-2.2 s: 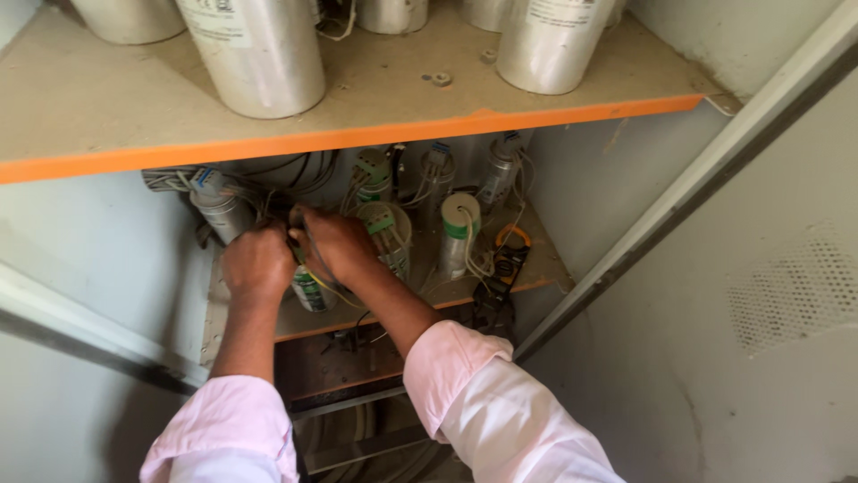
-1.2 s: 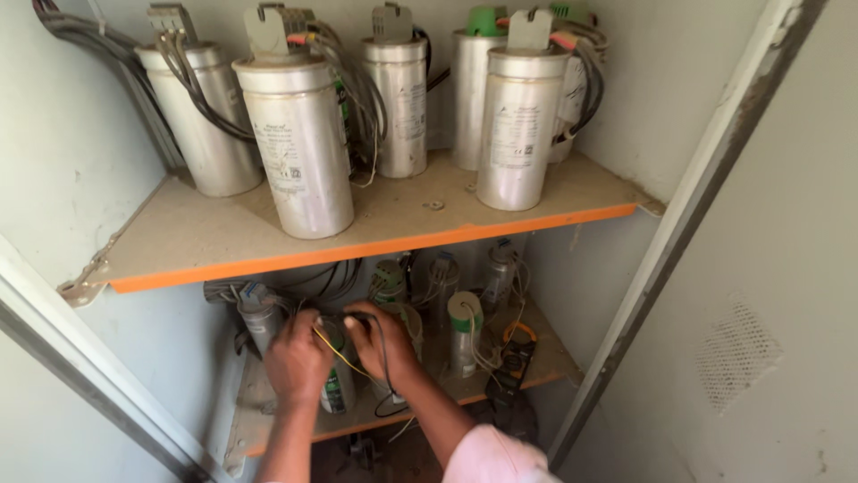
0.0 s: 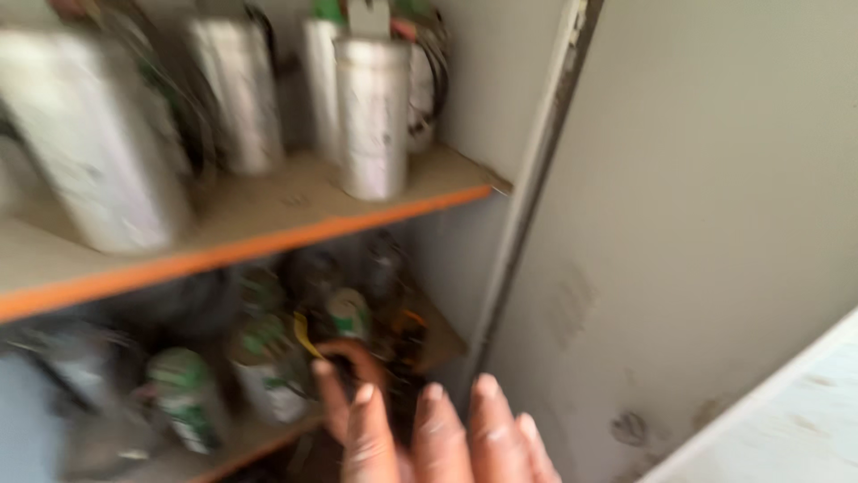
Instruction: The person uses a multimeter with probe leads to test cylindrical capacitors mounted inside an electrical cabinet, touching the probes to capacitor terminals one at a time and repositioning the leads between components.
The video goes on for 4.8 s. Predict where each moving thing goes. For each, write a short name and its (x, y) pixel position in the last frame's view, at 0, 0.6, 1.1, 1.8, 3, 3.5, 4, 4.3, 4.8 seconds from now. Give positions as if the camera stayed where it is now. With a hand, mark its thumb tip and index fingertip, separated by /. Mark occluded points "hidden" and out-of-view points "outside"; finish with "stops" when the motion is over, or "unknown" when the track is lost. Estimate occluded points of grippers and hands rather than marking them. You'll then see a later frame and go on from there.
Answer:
yellow test lead with probe: (302, 333) (293, 339) (320, 325) (282, 372) (293, 398) (264, 371) (262, 343) (269, 344) (259, 339)
black test lead with probe: (343, 368) (334, 371) (354, 359) (325, 412) (338, 389) (320, 343) (330, 323) (313, 309) (292, 303)
left hand: (333, 365)/(345, 340) (314, 365)/(317, 354) (407, 386)/(407, 370) (285, 379)/(287, 379) (288, 401)/(291, 394) (267, 355)/(268, 343) (255, 326)/(261, 316) (259, 328)/(271, 317) (256, 329)/(261, 315)
right hand: (368, 395)/(358, 357) (519, 427)/(491, 410) (343, 358)/(336, 347) (305, 406)/(308, 390) (313, 388)/(314, 388) (301, 341)/(300, 343) (319, 325)/(320, 316) (295, 313)/(300, 307) (277, 308)/(285, 307)

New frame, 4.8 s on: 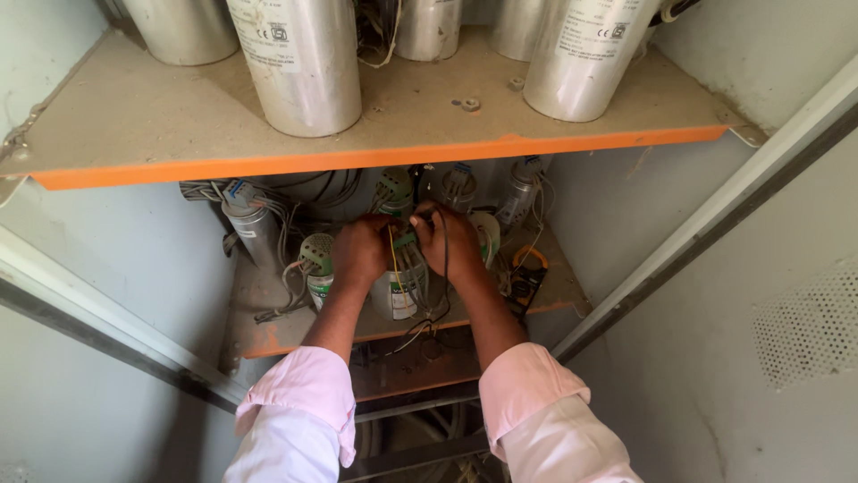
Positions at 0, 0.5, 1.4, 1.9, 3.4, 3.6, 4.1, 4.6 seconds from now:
black test lead with probe: (429, 215) (446, 211) (445, 221) (431, 234) (425, 247) stops
right hand: (414, 218)/(421, 217) (425, 214)/(429, 219) (426, 223)/(427, 224) (418, 234)/(420, 233) (415, 245)/(420, 237) stops

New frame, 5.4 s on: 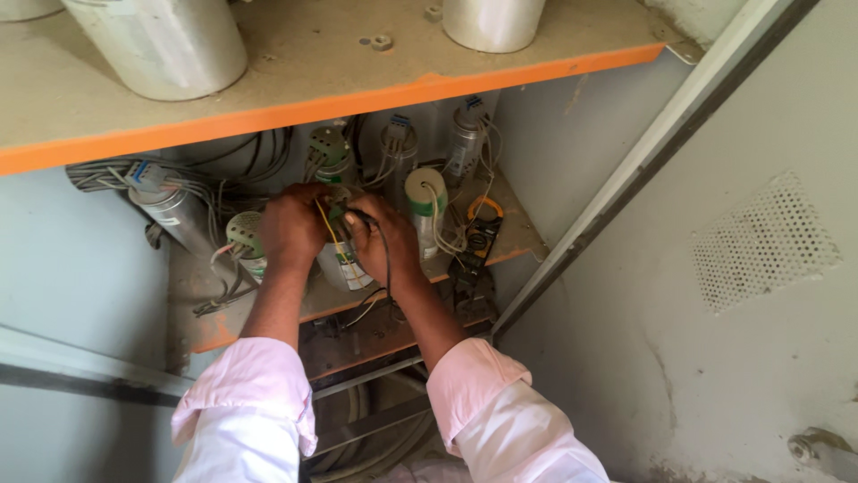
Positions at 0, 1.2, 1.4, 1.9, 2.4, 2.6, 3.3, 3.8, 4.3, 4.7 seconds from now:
yellow test lead with probe: (324, 217) (323, 219) (323, 219) (324, 220) (247, 250) (243, 251) (253, 256) (255, 255) (248, 252) (248, 253)
black test lead with probe: (358, 213) (360, 215) (360, 213) (368, 200) (321, 205) (302, 205) (283, 217) (281, 232) (278, 240) (277, 244)
left hand: (322, 197)/(328, 187) (324, 198)/(327, 188) (322, 197)/(328, 186) (316, 201)/(321, 188) (234, 224)/(234, 215) (229, 232)/(231, 220) (235, 239)/(237, 226) (241, 236)/(241, 222) (241, 232)/(243, 219) (239, 229)/(240, 221)
right hand: (349, 215)/(353, 204) (348, 215)/(353, 206) (349, 212)/(353, 204) (350, 201)/(355, 196) (295, 211)/(304, 202) (279, 216)/(288, 207) (263, 225)/(269, 218) (267, 238)/(272, 230) (263, 245)/(267, 233) (262, 247)/(264, 233)

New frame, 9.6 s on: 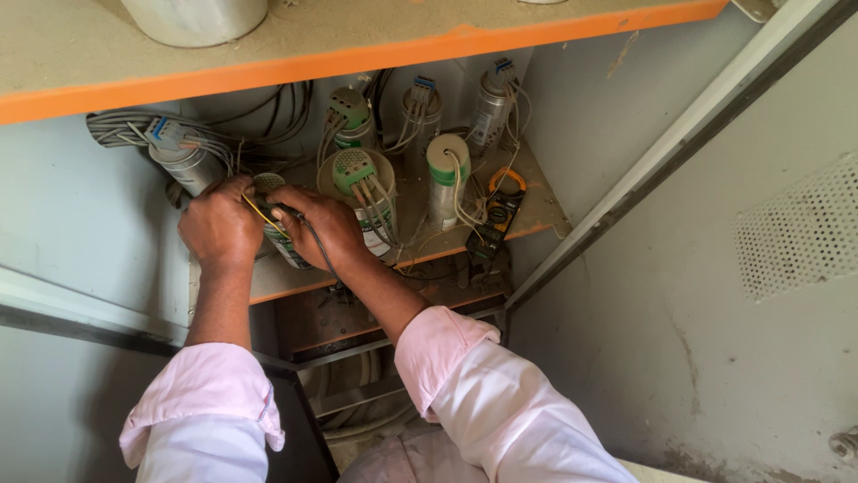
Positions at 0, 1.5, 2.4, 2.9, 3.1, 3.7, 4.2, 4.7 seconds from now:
black test lead with probe: (287, 209) (291, 209) (291, 208) (292, 208) (299, 194) (288, 195) stops

